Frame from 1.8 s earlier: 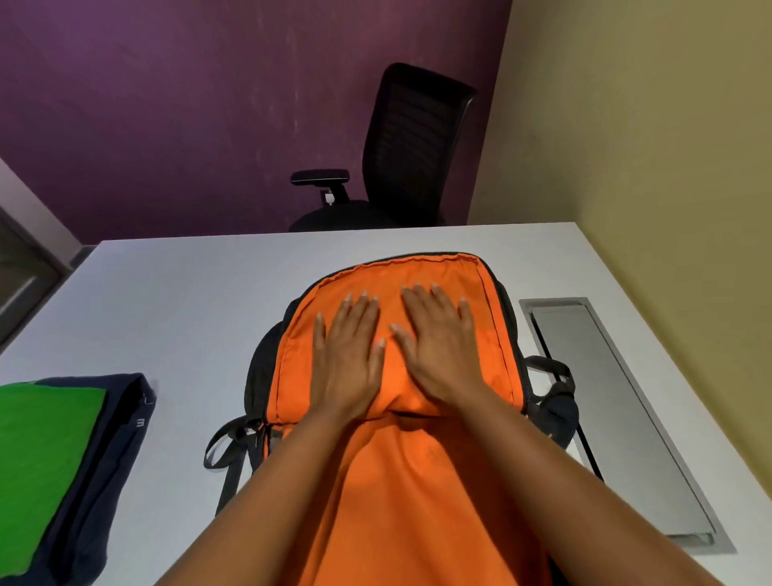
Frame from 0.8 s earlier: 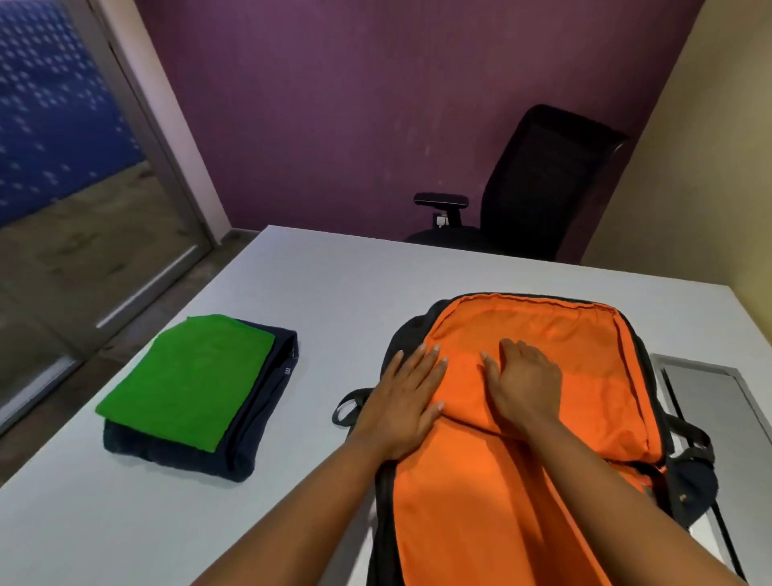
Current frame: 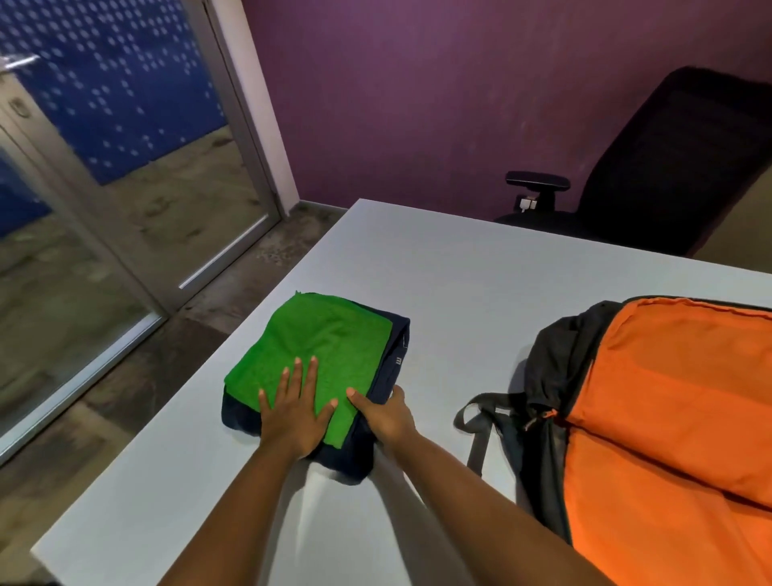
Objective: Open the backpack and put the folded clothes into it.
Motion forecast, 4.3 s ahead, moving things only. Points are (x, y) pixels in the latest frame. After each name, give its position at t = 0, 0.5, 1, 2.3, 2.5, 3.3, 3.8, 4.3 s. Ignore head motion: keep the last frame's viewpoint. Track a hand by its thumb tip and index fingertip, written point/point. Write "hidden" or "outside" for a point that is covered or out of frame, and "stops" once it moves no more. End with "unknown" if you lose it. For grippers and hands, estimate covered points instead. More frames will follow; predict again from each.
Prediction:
folded green towel: (314, 362) (330, 374) (375, 418) (379, 446) (375, 446) (581, 447) (715, 543) outside
folded navy garment: (338, 399) (341, 411) (379, 460) (399, 510) stops
left hand: (334, 394)/(306, 353) (371, 436)/(331, 373) (372, 371)/(344, 373) (371, 451)/(319, 437) (364, 425)/(312, 413) (546, 405)/(550, 400) (663, 510)/(646, 468) (659, 553)/(640, 477)
right hand: (342, 390)/(376, 385) (370, 421)/(394, 419) (446, 456)/(450, 464) (413, 440)/(451, 418) (405, 440)/(408, 429) (697, 455)/(709, 435) outside outside

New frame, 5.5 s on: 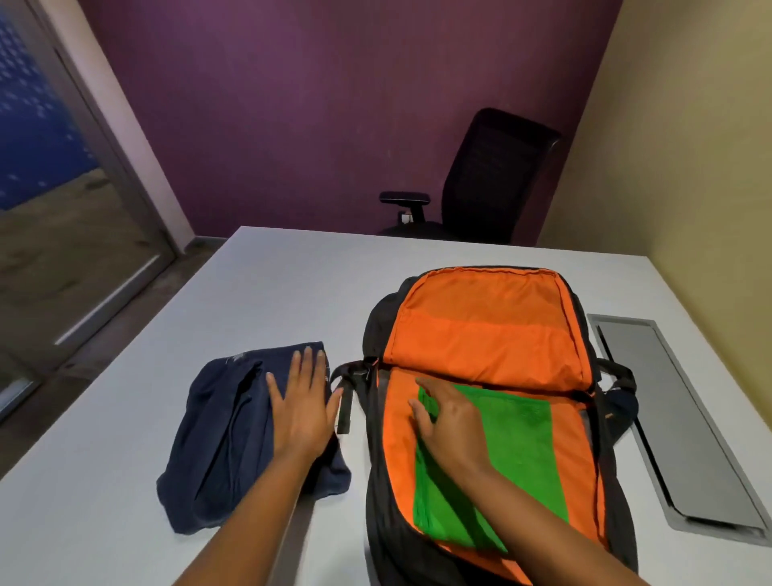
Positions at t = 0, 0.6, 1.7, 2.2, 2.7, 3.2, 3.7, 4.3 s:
gray and orange backpack: (492, 417) (492, 417) (492, 417) (492, 417) (492, 417) (490, 458) (503, 470) (504, 452)
folded navy garment: (247, 435) (255, 429) (354, 377) (511, 451) (499, 463) (488, 449) (489, 456) (504, 473)
left hand: (337, 379)/(316, 357) (220, 402)/(207, 438) (313, 323)/(304, 359) (487, 402)/(457, 413) (453, 428)/(420, 459) (390, 514)/(385, 519) (442, 580)/(447, 571) (535, 391)/(498, 341)
right hand: (407, 404)/(413, 384) (274, 417)/(309, 406) (408, 357)/(418, 350) (564, 441)/(562, 426) (492, 452)/(516, 370) (459, 480)/(467, 372) (464, 505)/(458, 393) (529, 351)/(507, 333)

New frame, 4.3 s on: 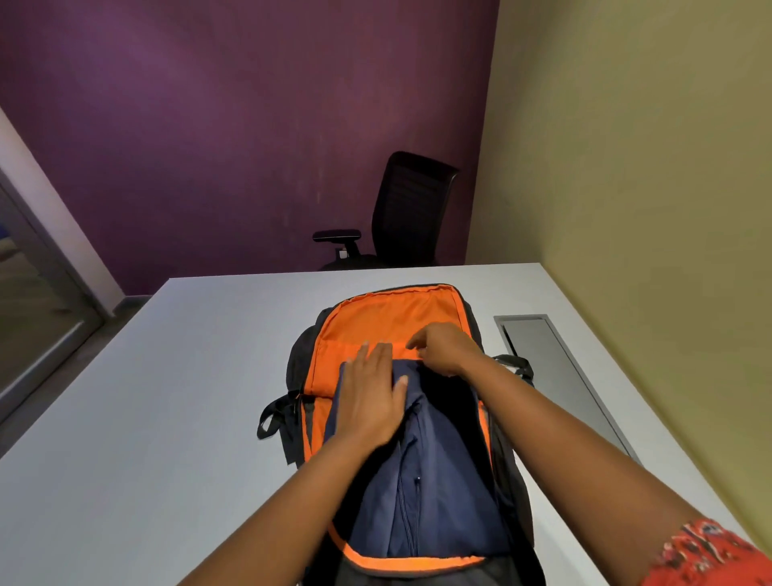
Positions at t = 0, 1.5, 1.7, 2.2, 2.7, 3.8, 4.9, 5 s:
gray and orange backpack: (404, 435) (406, 398) (410, 402) (422, 425) (416, 445) (412, 440) (412, 404) (411, 404)
folded navy garment: (416, 459) (403, 501) stops
left hand: (419, 377)/(394, 344) (430, 398)/(402, 363) (433, 398)/(405, 370) (361, 379)/(375, 376) (312, 395)/(308, 404) (316, 418)/(316, 444) (305, 371)/(307, 365) (311, 370)/(307, 367)
right hand: (423, 349)/(407, 337) (406, 270)/(411, 260) (421, 255)/(421, 254) (456, 282)/(459, 282) (440, 417)/(438, 419) (405, 512)/(385, 391) (382, 455)/(370, 355) (384, 455)/(370, 355)

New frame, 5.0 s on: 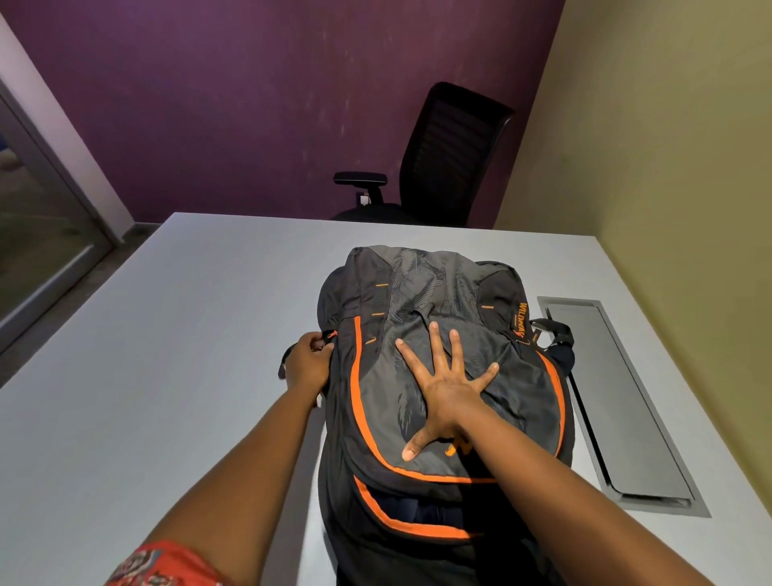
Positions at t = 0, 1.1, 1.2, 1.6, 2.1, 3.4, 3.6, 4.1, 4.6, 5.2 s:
gray and orange backpack: (444, 405) (445, 425) (446, 428) (448, 431) (452, 443) (449, 433) (447, 432) (448, 431) (447, 435) (434, 437)
left hand: (327, 345)/(322, 339) (320, 407)/(319, 413) (320, 419)/(319, 425) (342, 510)/(339, 529) (376, 531)/(378, 462) (352, 471)/(363, 460) (345, 475)/(363, 464) (353, 469)/(350, 472) (346, 459)/(345, 459) (324, 467)/(344, 459)
right hand: (407, 465)/(400, 341) (403, 468)/(398, 342) (402, 468)/(398, 342) (401, 467)/(398, 342) (404, 449)/(418, 372) (369, 530)/(369, 518) (364, 513)/(366, 521) (355, 486)/(357, 472) (437, 525)/(435, 532) (527, 533)/(543, 543)

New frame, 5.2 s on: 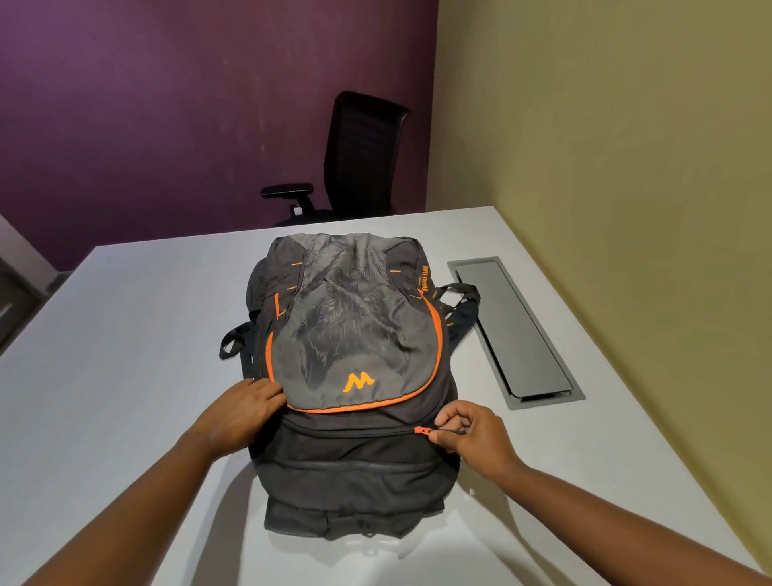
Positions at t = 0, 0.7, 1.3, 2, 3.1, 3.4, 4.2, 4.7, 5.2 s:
left hand: (262, 422)/(278, 411) (428, 400)/(413, 392) (434, 405)/(428, 371) (435, 404)/(443, 370) (424, 393)/(426, 354) (424, 404)/(425, 363) (406, 427)/(426, 378) (449, 420)/(439, 373) (452, 384)/(436, 379)
right hand: (431, 429)/(440, 430) (432, 419)/(431, 413) (442, 406)/(442, 402) (433, 378)/(431, 360) (411, 445)/(437, 441) (388, 479)/(414, 464) (458, 382)/(460, 395) (475, 352)/(483, 359) (480, 354)/(481, 355)

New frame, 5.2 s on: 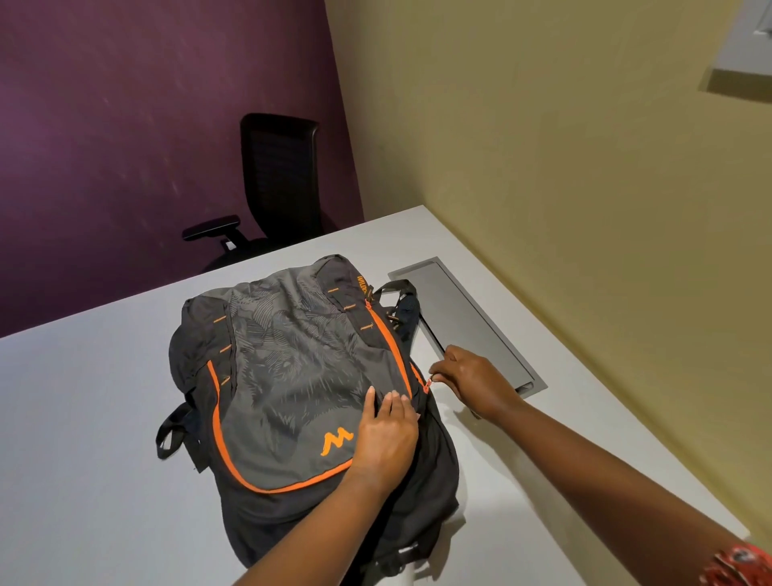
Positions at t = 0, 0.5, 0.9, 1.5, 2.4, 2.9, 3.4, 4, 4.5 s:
gray and orange backpack: (316, 413) (336, 399) (335, 396) (323, 411) (315, 418) (315, 418) (315, 428) (319, 431) (357, 407)
left hand: (410, 415)/(394, 412) (421, 438)/(415, 442) (439, 378)/(407, 376) (393, 436)/(378, 449) (353, 402)/(343, 361) (357, 444)/(350, 400) (375, 509)/(350, 449) (304, 534)/(301, 454) (402, 470)/(413, 445)
right hand: (432, 375)/(434, 374) (436, 325)/(437, 326) (436, 334)/(435, 336) (411, 333)/(411, 336) (347, 354)/(351, 323) (359, 448)/(363, 382) (380, 440)/(404, 409) (382, 437)/(405, 428) (445, 325)/(440, 328)

